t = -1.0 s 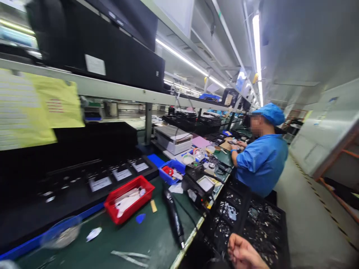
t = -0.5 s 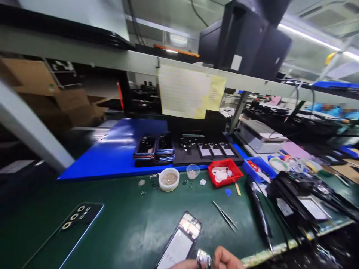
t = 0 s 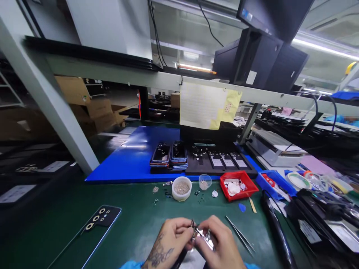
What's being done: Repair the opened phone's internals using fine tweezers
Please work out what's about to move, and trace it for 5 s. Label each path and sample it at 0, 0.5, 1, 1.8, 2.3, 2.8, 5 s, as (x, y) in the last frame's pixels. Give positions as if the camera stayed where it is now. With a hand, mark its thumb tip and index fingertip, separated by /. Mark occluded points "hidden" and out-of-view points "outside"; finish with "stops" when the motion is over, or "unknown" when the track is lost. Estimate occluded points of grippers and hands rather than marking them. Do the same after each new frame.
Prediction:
small phone circuit board: (201, 235) (184, 218) (183, 216) (184, 219) (183, 218) (185, 218) (180, 209)
left hand: (198, 230)/(197, 231) (187, 212)/(187, 220) (185, 210)/(183, 222) (183, 214)/(184, 221) (183, 218)/(185, 211) (183, 221)/(185, 215) (180, 207)/(181, 209)
right hand: (199, 241)/(198, 239) (189, 218)/(186, 220) (186, 215)/(187, 219) (189, 220)/(186, 222) (188, 222)/(186, 222) (189, 222)/(187, 225) (189, 210)/(188, 217)

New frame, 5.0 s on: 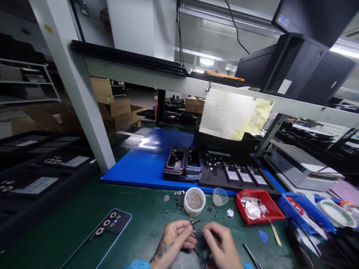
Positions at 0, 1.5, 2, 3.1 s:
small phone circuit board: (194, 227) (201, 236) (201, 235) (207, 232)
left hand: (195, 226)/(194, 226) (197, 240)/(195, 236) (200, 238)/(197, 237) (197, 235)/(196, 241)
right hand: (204, 231)/(202, 238) (203, 232)/(204, 241) (204, 228)/(200, 238) (210, 222)/(210, 228)

